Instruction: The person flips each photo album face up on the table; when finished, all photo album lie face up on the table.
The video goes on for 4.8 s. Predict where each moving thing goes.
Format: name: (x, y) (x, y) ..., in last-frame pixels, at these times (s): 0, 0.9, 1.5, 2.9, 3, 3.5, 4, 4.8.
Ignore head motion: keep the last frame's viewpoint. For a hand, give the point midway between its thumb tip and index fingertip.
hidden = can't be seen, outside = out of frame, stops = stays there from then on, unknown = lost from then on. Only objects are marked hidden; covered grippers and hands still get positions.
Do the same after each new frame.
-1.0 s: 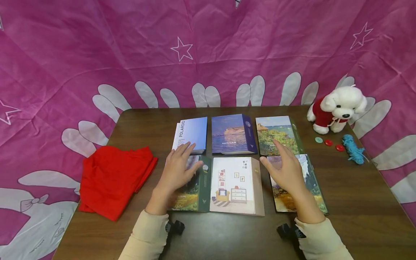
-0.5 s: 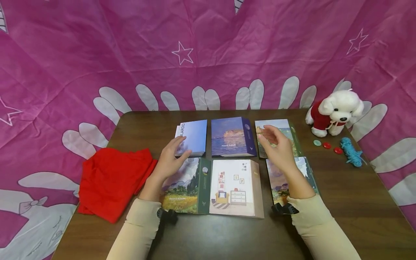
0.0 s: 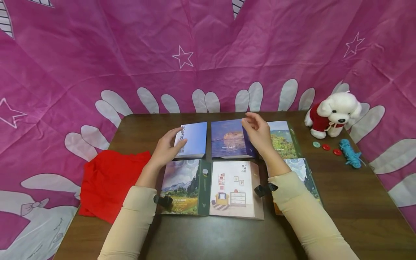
left hand: (183, 135) (183, 143) (188, 139) (179, 131) (178, 131) (176, 137) (178, 140) (199, 127)
right hand: (241, 117) (200, 137) (202, 129) (194, 133) (193, 135) (193, 141) (196, 138) (242, 118)

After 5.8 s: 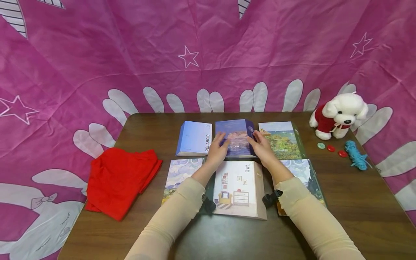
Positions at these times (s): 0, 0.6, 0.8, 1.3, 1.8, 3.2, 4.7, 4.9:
purple seascape photo album: (236, 138) (238, 136) (240, 134) (248, 132) (244, 132) (239, 136) (236, 140) (236, 140)
left hand: (225, 136) (232, 139) (235, 138) (240, 129) (235, 123) (225, 130) (237, 125) (246, 124)
right hand: (250, 133) (251, 130) (252, 128) (256, 121) (250, 120) (243, 136) (273, 124) (284, 123)

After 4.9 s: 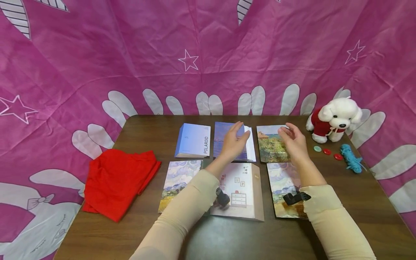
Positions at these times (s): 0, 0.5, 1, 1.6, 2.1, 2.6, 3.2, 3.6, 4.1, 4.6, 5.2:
green coastal cliff photo album: (279, 144) (279, 144) (279, 143) (280, 141) (285, 138) (279, 135) (263, 134) (267, 134) (279, 137) (282, 142) (279, 142)
left hand: (244, 126) (265, 136) (272, 139) (272, 141) (274, 139) (272, 129) (259, 126) (260, 127) (268, 132) (265, 140) (260, 135)
right hand: (282, 125) (295, 130) (297, 135) (295, 134) (297, 131) (287, 125) (269, 133) (273, 134) (287, 135) (291, 137) (292, 131)

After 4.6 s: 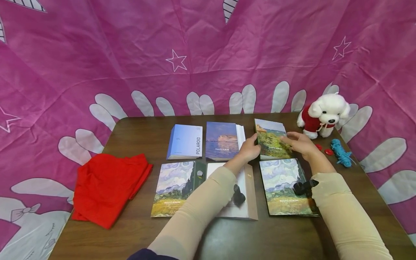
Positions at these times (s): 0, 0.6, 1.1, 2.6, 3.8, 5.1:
wheat field painting photo album: (179, 188) (179, 188) (179, 188) (180, 189) (189, 184) (190, 176)
left hand: (257, 138) (252, 134) (245, 138) (167, 173) (179, 173) (181, 166)
right hand: (282, 135) (283, 128) (267, 137) (195, 184) (201, 174) (197, 164)

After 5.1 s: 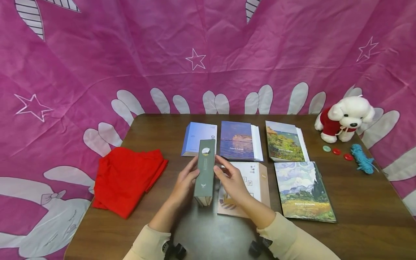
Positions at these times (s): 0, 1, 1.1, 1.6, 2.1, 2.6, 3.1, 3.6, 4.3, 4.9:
wheat field painting photo album: (205, 173) (192, 175) (192, 176) stops
cream photo album with room illustration: (243, 189) (243, 189) (243, 189) (243, 189) (243, 189) (243, 189) (243, 189) (243, 189) (247, 188) (254, 182)
left hand: (197, 163) (175, 165) (175, 165) (177, 169) (176, 167) (187, 165) (216, 171) (231, 179) (240, 181) (244, 178)
right hand: (213, 161) (206, 172) (206, 172) (208, 173) (221, 166) (252, 172) (256, 160) (258, 172) (259, 172) (264, 166)

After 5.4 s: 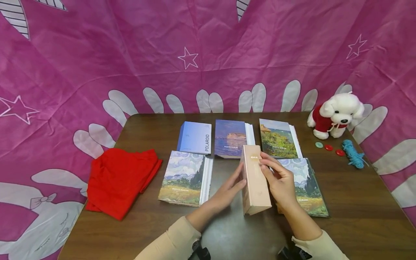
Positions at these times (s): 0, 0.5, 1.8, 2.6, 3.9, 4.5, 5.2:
cream photo album with room illustration: (255, 180) (236, 179) (238, 182) stops
wheat field painting photo album: (298, 187) (298, 187) (298, 187) (298, 187) (298, 186) (296, 185) (295, 179)
left hand: (243, 171) (230, 167) (220, 173) (233, 158) (286, 188) (287, 190) (286, 175)
right hand: (259, 164) (245, 167) (250, 170) (268, 162) (312, 172) (322, 169) (305, 160)

